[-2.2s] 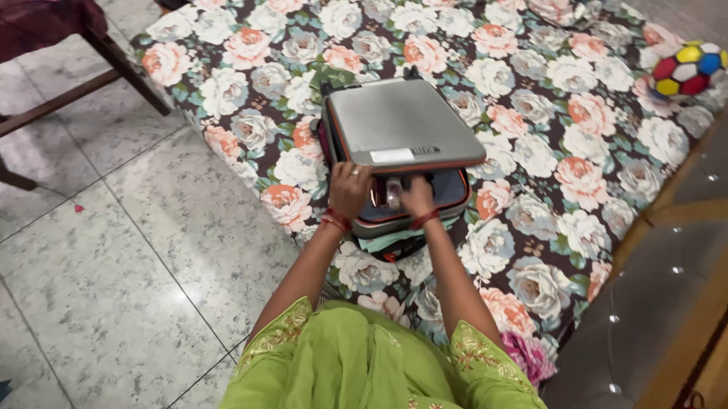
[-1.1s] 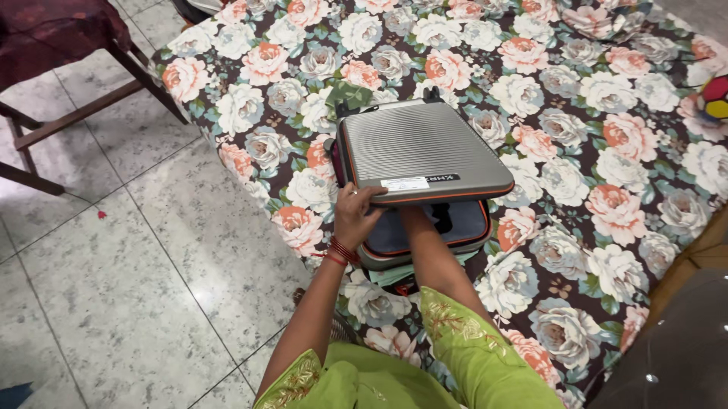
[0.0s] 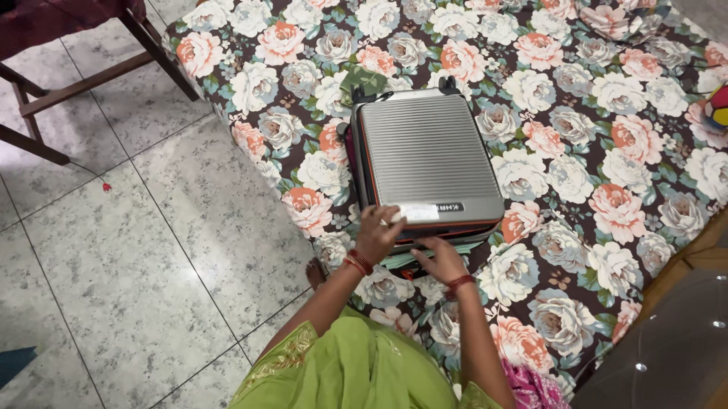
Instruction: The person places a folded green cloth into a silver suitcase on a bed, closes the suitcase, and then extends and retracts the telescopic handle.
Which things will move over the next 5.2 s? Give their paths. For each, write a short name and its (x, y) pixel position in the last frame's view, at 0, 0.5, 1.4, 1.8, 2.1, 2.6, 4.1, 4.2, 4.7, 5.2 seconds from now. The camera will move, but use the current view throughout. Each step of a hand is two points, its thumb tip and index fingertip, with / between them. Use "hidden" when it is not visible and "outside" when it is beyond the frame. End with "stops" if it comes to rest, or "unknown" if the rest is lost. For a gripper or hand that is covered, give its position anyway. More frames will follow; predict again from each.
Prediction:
silver suitcase: (425, 165) (425, 149) (432, 143) (430, 158) (429, 176) (427, 166) (434, 160) (433, 163) (433, 173) (433, 176)
folded green cloth: (364, 84) (364, 84) (368, 89) (365, 52) (419, 115) (525, 257) hidden hidden hidden hidden
left hand: (397, 221)/(405, 218) (399, 203)/(393, 187) (363, 85)/(352, 95) (358, 63)/(361, 54) (394, 116)/(401, 96) (449, 225)/(469, 199) (442, 213)/(453, 191) (442, 216)/(454, 198) (371, 218)/(363, 211) (366, 236)/(375, 244)
right hand: (414, 248)/(419, 237) (399, 152)/(405, 130) (367, 94)/(380, 83) (373, 96)/(383, 86) (422, 127)/(433, 120) (528, 265)/(540, 257) (441, 189)/(449, 181) (439, 197)/(450, 189) (456, 261)/(488, 257) (450, 275)/(450, 278)

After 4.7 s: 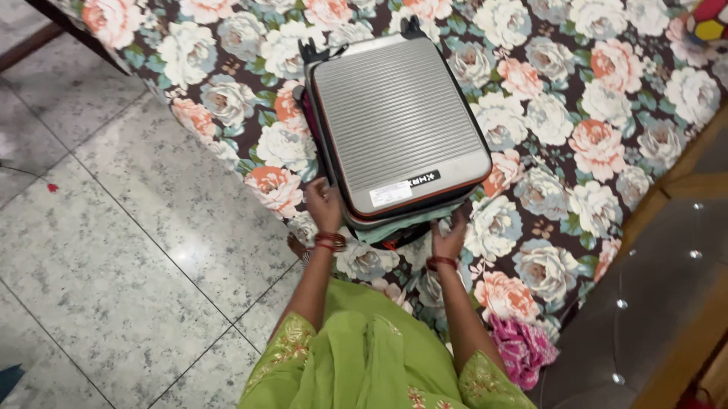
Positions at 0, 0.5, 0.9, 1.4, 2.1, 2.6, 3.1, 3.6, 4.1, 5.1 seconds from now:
left hand: (334, 187)/(324, 179) (334, 204)/(345, 210) (336, 209)/(347, 219) (361, 229)/(356, 221) (355, 220)/(353, 223) (350, 222)/(355, 223) (348, 224)/(354, 220) (354, 221)/(353, 225) (351, 228)/(356, 226) (344, 219)/(356, 216)
right hand: (430, 218)/(463, 209) (426, 232)/(426, 235) (441, 249)/(435, 256) (425, 242)/(433, 234) (405, 230)/(408, 206) (435, 203)/(447, 200) (480, 224)/(475, 224) (419, 220)/(428, 208) (419, 217)/(429, 206) (461, 197)/(443, 199)

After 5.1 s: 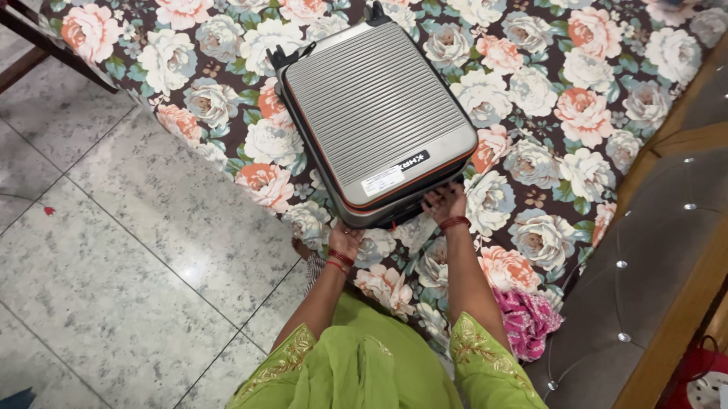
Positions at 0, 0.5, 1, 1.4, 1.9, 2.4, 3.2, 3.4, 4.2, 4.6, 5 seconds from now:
silver suitcase: (377, 119) (385, 124) (383, 130) (369, 115) (364, 102) (365, 104) (365, 101) (363, 106) (365, 106) (365, 109) (362, 119)
left hand: (340, 216)/(351, 212) (344, 219)/(354, 220) (322, 179)/(307, 174) (439, 183)/(445, 125) (456, 163)/(466, 136) (466, 152)/(460, 151) (461, 150)/(466, 146) (456, 153)/(462, 150) (461, 157)/(452, 140) (462, 162)/(463, 142) (429, 240)/(433, 232)
right hand: (453, 181)/(436, 185) (457, 178)/(439, 185) (477, 143)/(462, 142) (482, 150)/(468, 150) (465, 167)/(457, 160) (453, 175)/(456, 175) (457, 175)/(458, 175) (456, 154)/(453, 140) (456, 160)/(455, 157) (460, 175)/(457, 172) (450, 183)/(455, 182)

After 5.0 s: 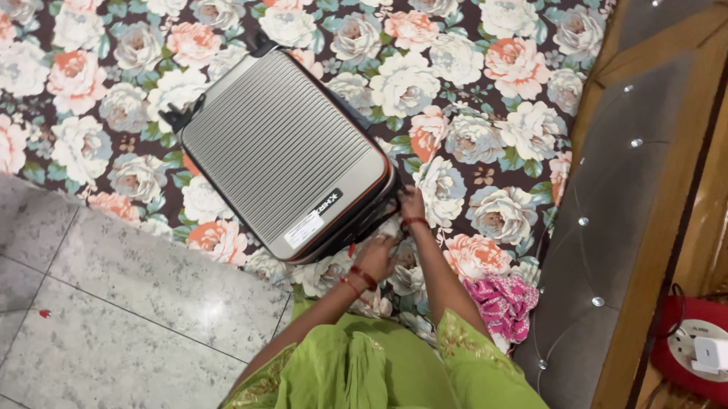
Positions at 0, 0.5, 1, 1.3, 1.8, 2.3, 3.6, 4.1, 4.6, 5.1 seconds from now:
silver suitcase: (287, 153) (287, 159) (286, 167) (282, 169) (282, 171) (282, 171) (293, 166) (285, 160) hidden hidden
left hand: (390, 253)/(392, 244) (325, 257)/(324, 256) (313, 268)/(308, 265) (309, 269)/(305, 261) (316, 275)/(315, 255) (317, 269)/(315, 254) (305, 262)/(310, 259) (243, 293)/(251, 284) outside outside
right hand: (396, 185)/(402, 181) (365, 230)/(368, 229) (349, 253)/(365, 241) (329, 264)/(350, 239) (327, 253)/(325, 243) (385, 205)/(400, 183) (363, 221)/(384, 203) (283, 294)/(282, 275) outside outside

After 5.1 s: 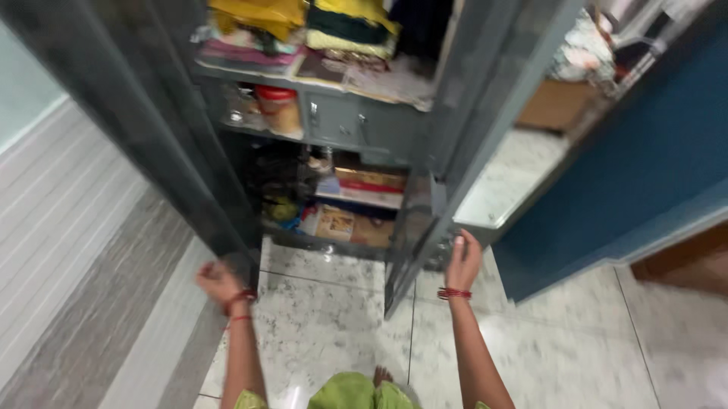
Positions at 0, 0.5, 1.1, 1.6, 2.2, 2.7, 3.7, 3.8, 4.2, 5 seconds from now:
grey wardrobe left door: (148, 148) (161, 81) (113, 5) (240, 42) (224, 63) (238, 38) hidden hidden hidden hidden
grey wardrobe right door: (478, 148) (511, 89) (500, 55) (456, 65) (446, 80) (401, 76) hidden hidden hidden hidden
blue wardrobe left door: (626, 182) (626, 182) (626, 182) (626, 182) (626, 182) (626, 182) (649, 122) (638, 70) (667, 55) (609, 25)
blue wardrobe right door: (611, 266) (611, 266) (611, 266) (611, 266) (611, 266) (611, 266) (611, 266) (611, 266) (611, 266) outside
left hand: (216, 255)/(205, 258) (152, 130)/(133, 138) (180, 114)/(154, 107) (321, 131)/(302, 110) (374, 151)/(334, 131) (361, 145)/(322, 126) (529, 237)/(542, 194) (555, 248)/(569, 204) (614, 234)/(608, 186) (602, 223)/(592, 205)
right hand: (461, 238)/(463, 233) (454, 193)/(456, 189) (421, 183)/(428, 182) (387, 196)/(393, 194) (367, 200)/(374, 209) (376, 194)/(385, 182) (530, 250)/(544, 247) (537, 259)/(553, 255) (602, 301)/(613, 303) (576, 236)/(597, 224)

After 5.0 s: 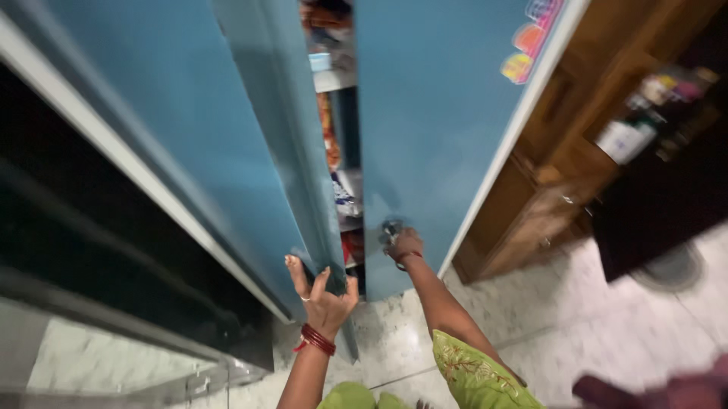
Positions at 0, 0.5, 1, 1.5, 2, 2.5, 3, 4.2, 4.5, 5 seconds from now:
blue wardrobe left door: (210, 136) (105, 194) outside outside (147, 194) hidden hidden hidden hidden hidden
blue wardrobe right door: (438, 125) (388, 103) (333, 121) (312, 122) (248, 73) (248, 73) hidden hidden hidden hidden
mirrored dresser door: (671, 193) (671, 193) (671, 193) (671, 193) (671, 193) (619, 73) (568, 36) (520, 19) (517, 25) (530, 29)
left hand: (348, 274)/(326, 268) (279, 276)/(244, 276) (229, 212)/(197, 187) (272, 190)/(223, 191) (319, 179)/(265, 173) (445, 183)/(434, 149) (466, 143)/(446, 114) (471, 70)/(442, 42) (471, 77)/(441, 50) (544, 149)/(533, 120)
right hand: (384, 246)/(396, 225) (352, 287)/(364, 266) (337, 293)/(337, 267) (324, 273)/(331, 266) (378, 232)/(376, 226) (611, 148)/(657, 142) (548, 124)/(571, 123) (461, 141)/(453, 146) (456, 147)/(451, 148) (516, 229)/(521, 228)

